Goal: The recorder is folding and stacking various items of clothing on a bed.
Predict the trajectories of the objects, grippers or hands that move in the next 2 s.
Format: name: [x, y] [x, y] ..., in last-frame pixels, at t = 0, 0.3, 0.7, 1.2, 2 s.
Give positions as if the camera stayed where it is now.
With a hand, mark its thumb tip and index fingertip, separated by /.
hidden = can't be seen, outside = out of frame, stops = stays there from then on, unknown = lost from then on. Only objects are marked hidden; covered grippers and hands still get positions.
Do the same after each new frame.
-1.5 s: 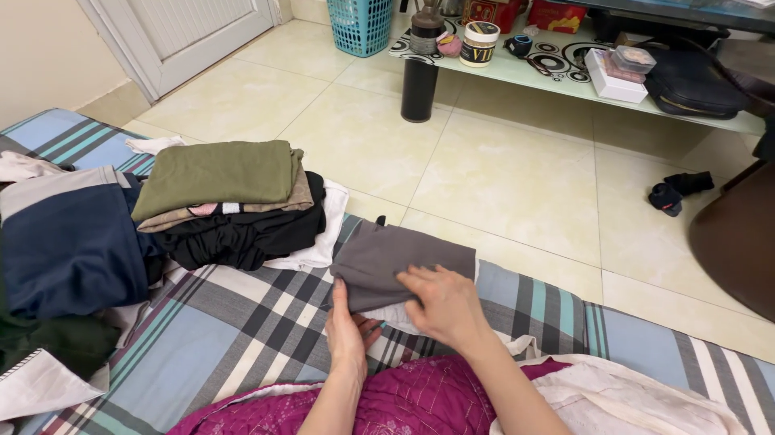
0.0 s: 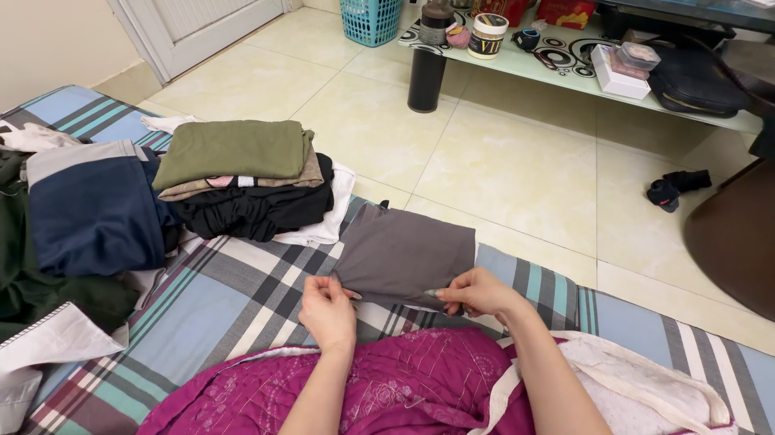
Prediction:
left hand: [335, 275]/[336, 287] [296, 297]/[296, 303] [401, 235]/[376, 204] [426, 268]/[407, 237] [390, 297]/[404, 245]
right hand: [439, 291]/[450, 305] [449, 301]/[461, 311] [442, 251]/[457, 265] [419, 269]/[440, 235] [434, 259]/[478, 231]

